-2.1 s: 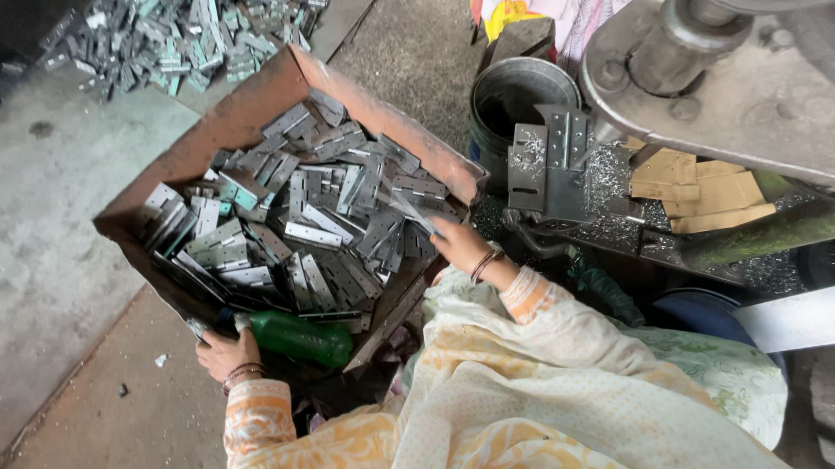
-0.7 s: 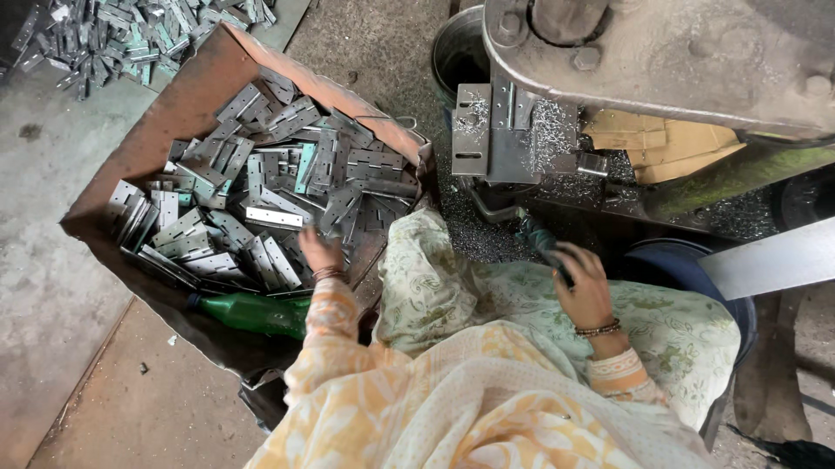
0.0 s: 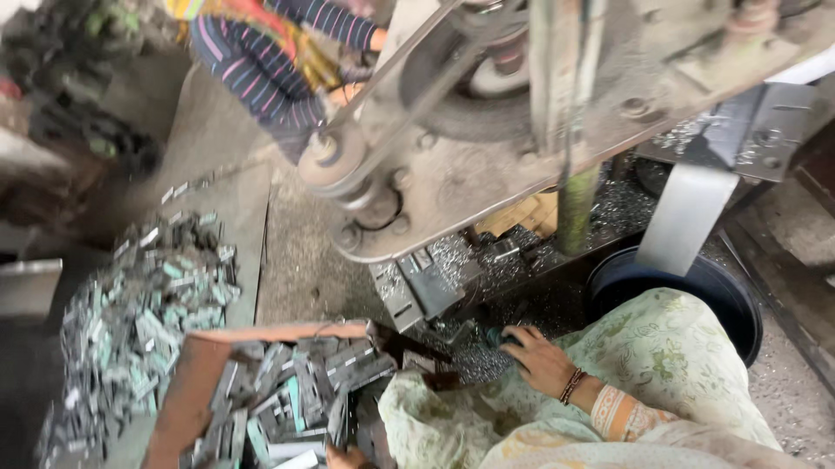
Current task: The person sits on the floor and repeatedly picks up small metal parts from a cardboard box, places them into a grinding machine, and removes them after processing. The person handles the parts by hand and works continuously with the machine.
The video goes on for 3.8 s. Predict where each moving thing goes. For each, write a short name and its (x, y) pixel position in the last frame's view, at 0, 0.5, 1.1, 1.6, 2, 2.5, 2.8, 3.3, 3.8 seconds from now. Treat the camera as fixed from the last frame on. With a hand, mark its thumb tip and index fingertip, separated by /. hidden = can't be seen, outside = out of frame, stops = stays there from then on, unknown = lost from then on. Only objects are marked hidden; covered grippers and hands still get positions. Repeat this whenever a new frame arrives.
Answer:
steel hinge: hidden (442, 382) (368, 341) (414, 294) (420, 296) (416, 293) (414, 294) (412, 284) (406, 284)
dark green wrapped lever handle: (497, 337) (492, 334) (481, 345) (485, 349) (477, 347) (494, 360) (495, 363) (493, 357) (488, 360)
left hand: (345, 441)/(322, 435) (314, 415)/(289, 411) (353, 349)/(338, 346) (433, 329)/(429, 303) (446, 335)/(432, 324) (432, 328)/(422, 315) (431, 326)/(418, 309) (420, 311)/(413, 302) (419, 308)/(413, 312)
right hand: (521, 367)/(503, 346) (523, 370)/(502, 352) (507, 375)/(484, 341) (502, 373)/(483, 337) (487, 369)/(487, 335) (511, 379)/(508, 356) (512, 382)/(508, 356) (507, 380)/(505, 355) (501, 377)/(498, 351)

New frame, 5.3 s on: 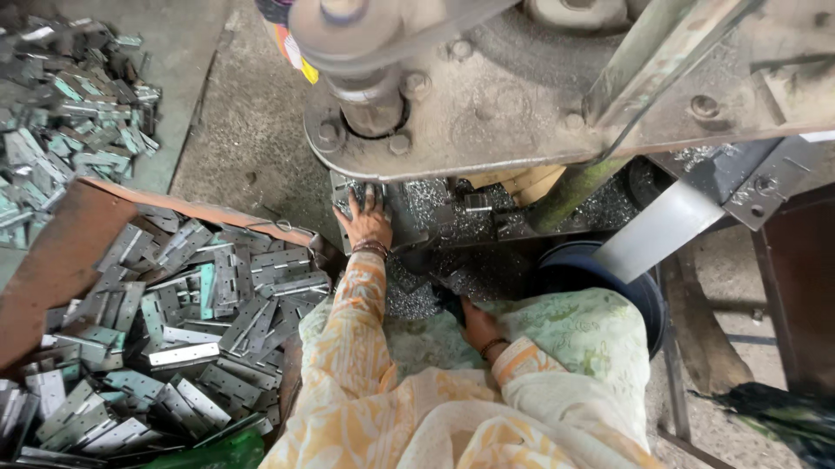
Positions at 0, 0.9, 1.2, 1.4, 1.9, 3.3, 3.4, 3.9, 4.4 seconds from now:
steel hinge: (378, 193) (392, 210) (390, 201) (392, 204) (393, 200) (386, 208) (385, 208) (388, 201) (386, 196)
dark green wrapped lever handle: (449, 301) (453, 282) (452, 284) (452, 286) (452, 274) (453, 300) (450, 300) (454, 295) (452, 291)
left hand: (387, 213)/(380, 189) (394, 256)/(390, 244) (392, 247)/(391, 235) (391, 247)/(388, 227) (395, 249)/(392, 232) (396, 252)/(389, 228) (397, 251)/(389, 235) (394, 233)/(386, 217) (394, 241)/(386, 219)
right hand: (459, 320)/(462, 287) (459, 308)/(464, 283) (461, 305)/(465, 281) (461, 306)/(465, 282) (451, 289)/(461, 263) (459, 323)/(462, 292) (460, 320)/(464, 290) (461, 314)/(467, 293) (460, 312)/(465, 289)

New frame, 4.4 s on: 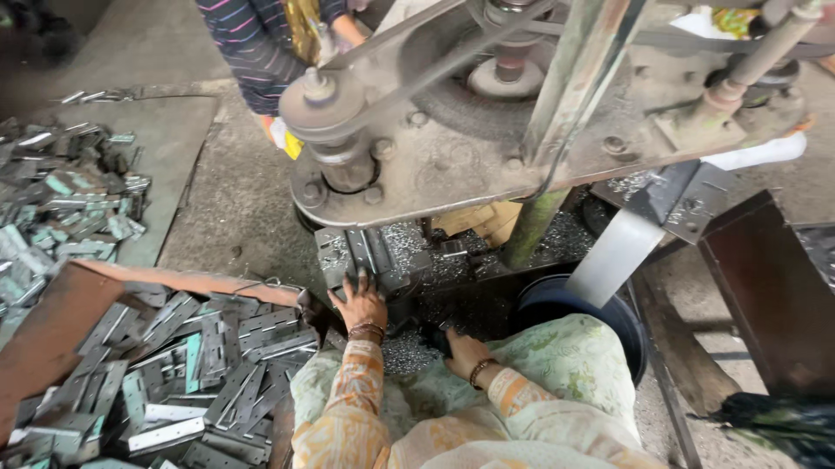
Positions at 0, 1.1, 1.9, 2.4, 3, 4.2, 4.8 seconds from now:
steel hinge: hidden hidden hidden hidden (249, 390) (372, 278) (373, 260)
left hand: (379, 294)/(370, 275) (372, 269)/(365, 252) (273, 402)/(255, 390) (246, 402)/(242, 391) (249, 407)/(244, 393) (395, 305)/(377, 287) (386, 295)/(390, 282)

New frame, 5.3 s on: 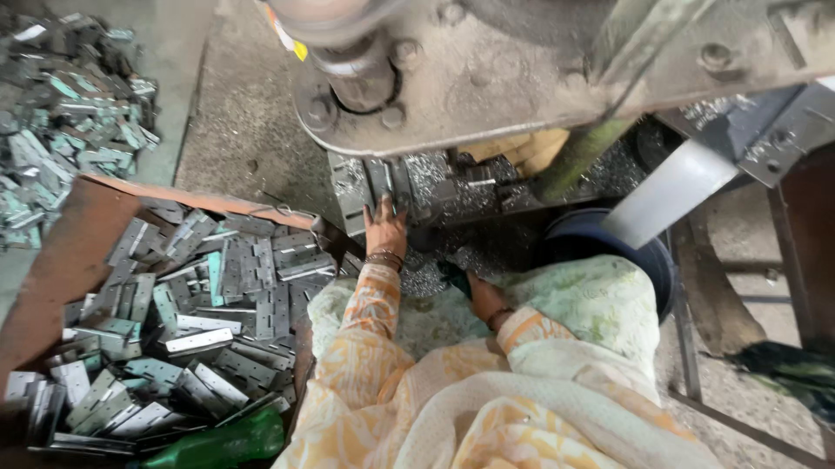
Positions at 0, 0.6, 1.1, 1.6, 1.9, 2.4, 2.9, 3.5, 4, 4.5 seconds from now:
steel hinge: (389, 186) (390, 180) (388, 182) (389, 182) (388, 173) (390, 175) (384, 176) (385, 182) (390, 194) (416, 201)
left hand: (399, 221)/(402, 212) (393, 204)/(384, 197) (401, 210)/(386, 215) (403, 218)/(392, 207) (401, 213)/(390, 194) (398, 206)/(390, 187) (393, 193)/(384, 179) (396, 217)/(387, 199) (390, 232)/(389, 215) (380, 215)/(381, 207)
right hand: (467, 297)/(464, 272) (464, 298)/(468, 271) (461, 291)/(465, 269) (463, 297)/(467, 275) (464, 293)/(469, 273) (465, 292)/(467, 268) (464, 300)/(469, 269) (463, 290)/(467, 273) (457, 295)/(465, 269) (441, 213)/(447, 200)

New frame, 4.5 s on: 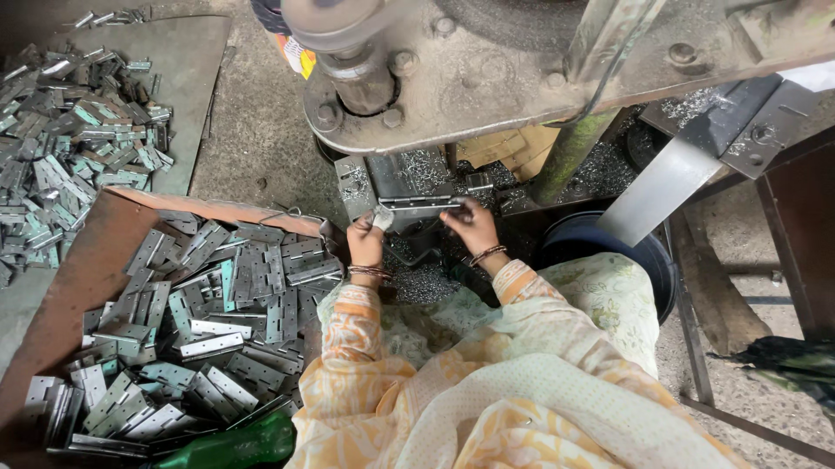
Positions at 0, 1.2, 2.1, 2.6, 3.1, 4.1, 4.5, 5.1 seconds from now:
steel hinge: (420, 205) (400, 198) (401, 189) (397, 176) (390, 177) hidden hidden hidden
steel hinge: hidden hidden hidden hidden hidden (311, 278) (310, 283) (343, 258)
left hand: (386, 220)/(387, 213) (408, 233)/(400, 214) (416, 232)/(404, 214) (408, 218)/(399, 198) (400, 204)/(390, 183) (311, 294)/(307, 274) (306, 283)/(309, 269) (332, 274)/(323, 246)
right hand: (445, 215)/(450, 203) (474, 302)/(479, 278) (479, 299)/(485, 279) (474, 296)/(476, 276) (475, 296)/(482, 280) (465, 291)/(473, 264) stops

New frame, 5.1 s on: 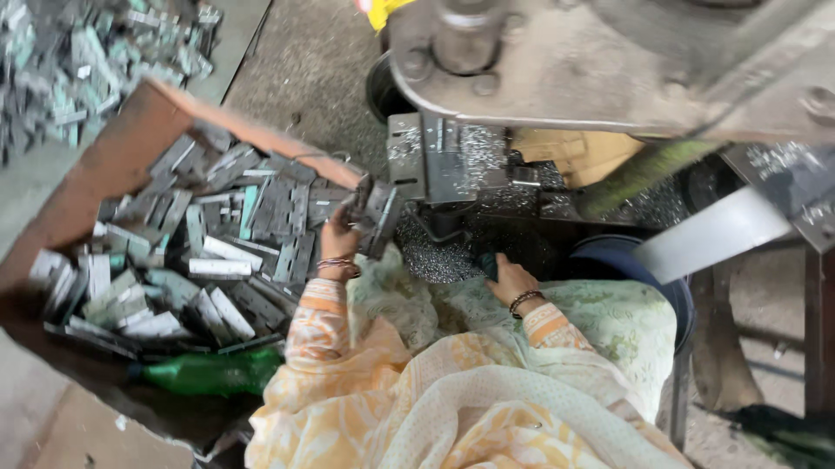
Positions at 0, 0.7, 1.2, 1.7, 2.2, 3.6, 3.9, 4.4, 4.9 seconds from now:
steel hinge: (373, 216) (443, 170) (442, 169) (441, 171) (439, 168) (436, 158) (439, 155) (440, 155) (431, 157)
left hand: (358, 229)/(355, 200) (444, 222)/(441, 194) (435, 218)/(437, 193) (436, 218)/(435, 198) (442, 211)/(437, 190) (436, 204)/(433, 182) (437, 193)/(435, 175) (437, 192)/(435, 174) (428, 175)/(426, 157)

